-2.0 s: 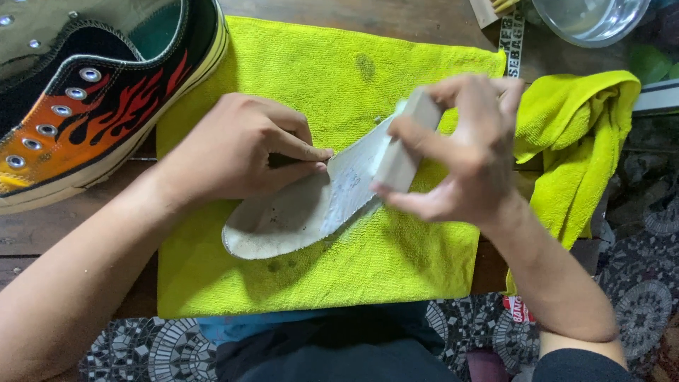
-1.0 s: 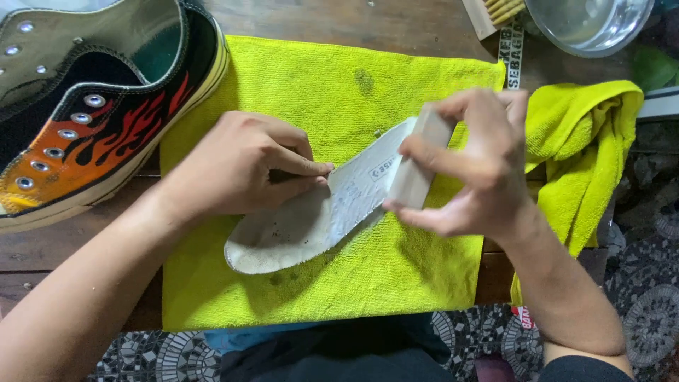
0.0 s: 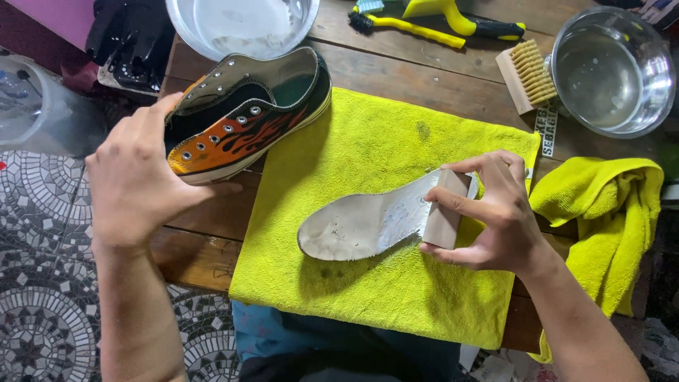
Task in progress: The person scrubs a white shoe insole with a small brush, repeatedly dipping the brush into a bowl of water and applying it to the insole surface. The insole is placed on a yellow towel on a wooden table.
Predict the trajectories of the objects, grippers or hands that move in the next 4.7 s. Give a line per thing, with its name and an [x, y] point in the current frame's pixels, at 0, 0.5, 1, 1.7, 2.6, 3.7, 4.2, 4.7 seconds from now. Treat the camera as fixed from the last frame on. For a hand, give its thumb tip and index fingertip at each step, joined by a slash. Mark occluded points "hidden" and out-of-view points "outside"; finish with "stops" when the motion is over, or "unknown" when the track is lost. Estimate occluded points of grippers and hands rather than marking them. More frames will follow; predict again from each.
black sneaker with orange flames: [239, 122] [238, 130] [249, 124] hidden [410, 78] stops
wooden brush with white bristles: [445, 210] [443, 209] [443, 208] [450, 206] [448, 205] [449, 208] [471, 194] [451, 221]
left hand: [233, 182]/[179, 97] [245, 186]/[169, 102] [194, 127]/[186, 87] unknown
right hand: [420, 247]/[429, 198] [423, 246]/[429, 197] [425, 242]/[429, 193] [426, 248]/[436, 194] [422, 244]/[435, 169] [421, 230]/[458, 162] [441, 222]/[470, 153] [432, 243]/[456, 171]

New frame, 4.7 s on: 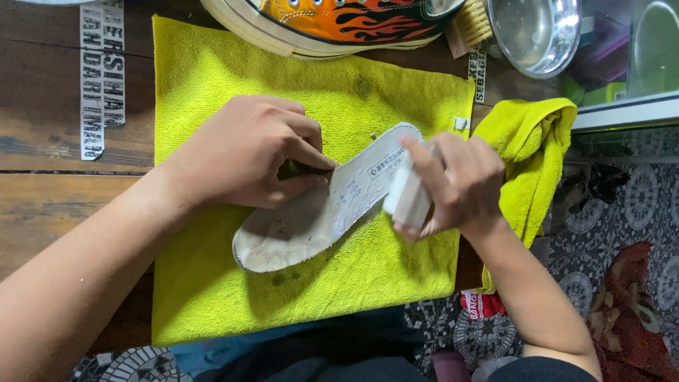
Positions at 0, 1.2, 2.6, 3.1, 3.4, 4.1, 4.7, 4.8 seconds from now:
wooden brush with white bristles: [410, 191] [388, 201] [392, 200] [416, 161] [413, 147] [403, 143] [406, 176] [413, 167]
right hand: [394, 219]/[406, 134] [369, 235]/[368, 140] [373, 226]/[384, 137] [389, 196]/[412, 115] [379, 189]/[407, 108] [372, 184]/[400, 103] [380, 220]/[397, 134] [391, 209]/[406, 118]

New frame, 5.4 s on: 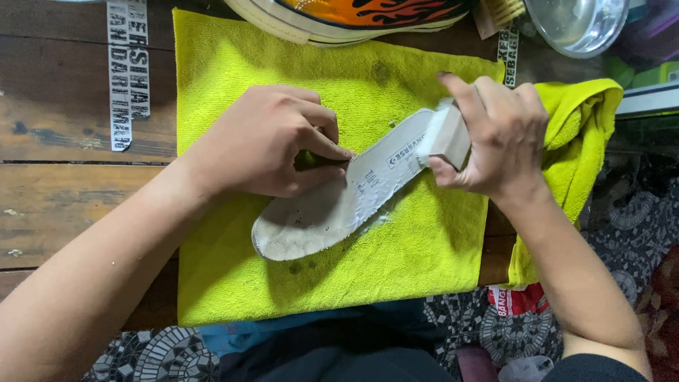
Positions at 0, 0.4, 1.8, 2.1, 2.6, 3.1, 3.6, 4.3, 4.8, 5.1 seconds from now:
wooden brush with white bristles: [447, 138] [398, 185] [385, 205] [403, 203] [432, 156] [400, 177] [382, 209] [399, 205] [414, 213] [439, 224]
right hand: [414, 184]/[440, 87] [375, 212]/[392, 104] [360, 223]/[404, 131] [384, 218]/[417, 124] [400, 200]/[424, 110] [378, 217]/[394, 124] [365, 226]/[380, 130] [380, 228]/[405, 130] [392, 248]/[413, 151] [432, 272]/[431, 170]

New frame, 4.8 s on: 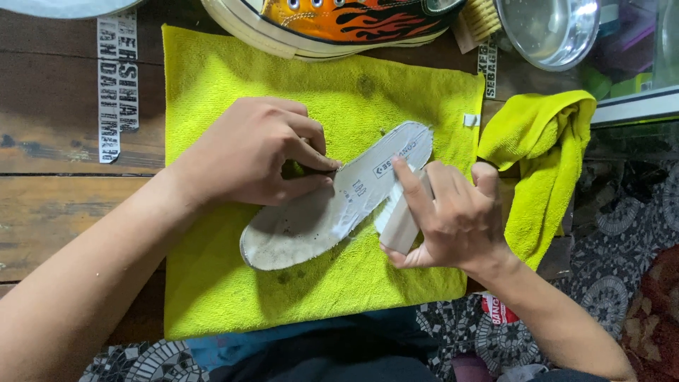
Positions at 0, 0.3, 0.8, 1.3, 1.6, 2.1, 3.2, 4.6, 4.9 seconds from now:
wooden brush with white bristles: [401, 218] [426, 229] [419, 153] [421, 134] [416, 136] [397, 180] [387, 177] [410, 145] [416, 148]
right hand: [380, 253]/[399, 157] [420, 276]/[417, 176] [398, 210]/[406, 118] [404, 186]/[407, 106] [415, 193]/[402, 113] [386, 225]/[390, 146] [390, 231]/[380, 152] [392, 188]/[408, 120] [404, 194]/[427, 128]

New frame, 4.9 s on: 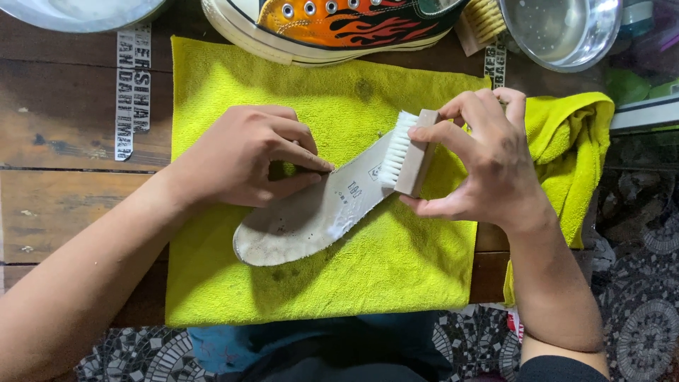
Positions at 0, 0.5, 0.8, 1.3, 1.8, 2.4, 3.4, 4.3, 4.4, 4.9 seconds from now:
wooden brush with white bristles: [410, 153] [417, 159] [405, 165] [373, 205] [405, 156] [396, 183] [392, 156] [384, 177] [407, 153] [379, 190]
right hand: [399, 199]/[419, 133] [421, 205]/[422, 146] [392, 214]/[397, 148] [364, 237]/[363, 173] [383, 205]/[398, 141] [386, 223]/[391, 160] [364, 201]/[391, 143] [362, 216]/[383, 155] [372, 197]/[398, 141] [360, 224]/[378, 163]

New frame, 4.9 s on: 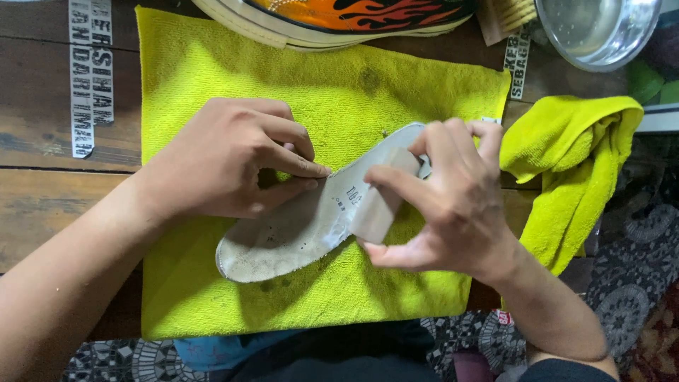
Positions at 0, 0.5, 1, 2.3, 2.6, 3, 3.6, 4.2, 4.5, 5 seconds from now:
wooden brush with white bristles: [382, 196] [417, 171] [394, 215] [425, 147] [414, 160] [422, 162] [414, 160] [488, 95] [467, 114] [468, 205]
white shoe insole: [323, 211] [326, 210] [326, 209] [327, 210] [328, 213] [323, 214] [324, 215] [376, 251] [372, 241] [372, 241]
left hand: [320, 186]/[329, 181] [318, 184]/[329, 178] [319, 186]/[330, 180] [315, 178]/[328, 176] [314, 178]/[328, 178] [317, 193]/[327, 179] [320, 186]/[312, 188] [348, 243]/[314, 245] [338, 271]/[319, 246] [310, 217]/[352, 185]
right hand: [360, 233]/[382, 166] [374, 210]/[415, 147] [369, 252]/[400, 181] [401, 196]/[467, 110] [401, 210]/[445, 119] [428, 229]/[398, 133] [384, 218]/[419, 87] [426, 148]/[512, 58] [441, 182]/[506, 57] [538, 251]/[446, 106]

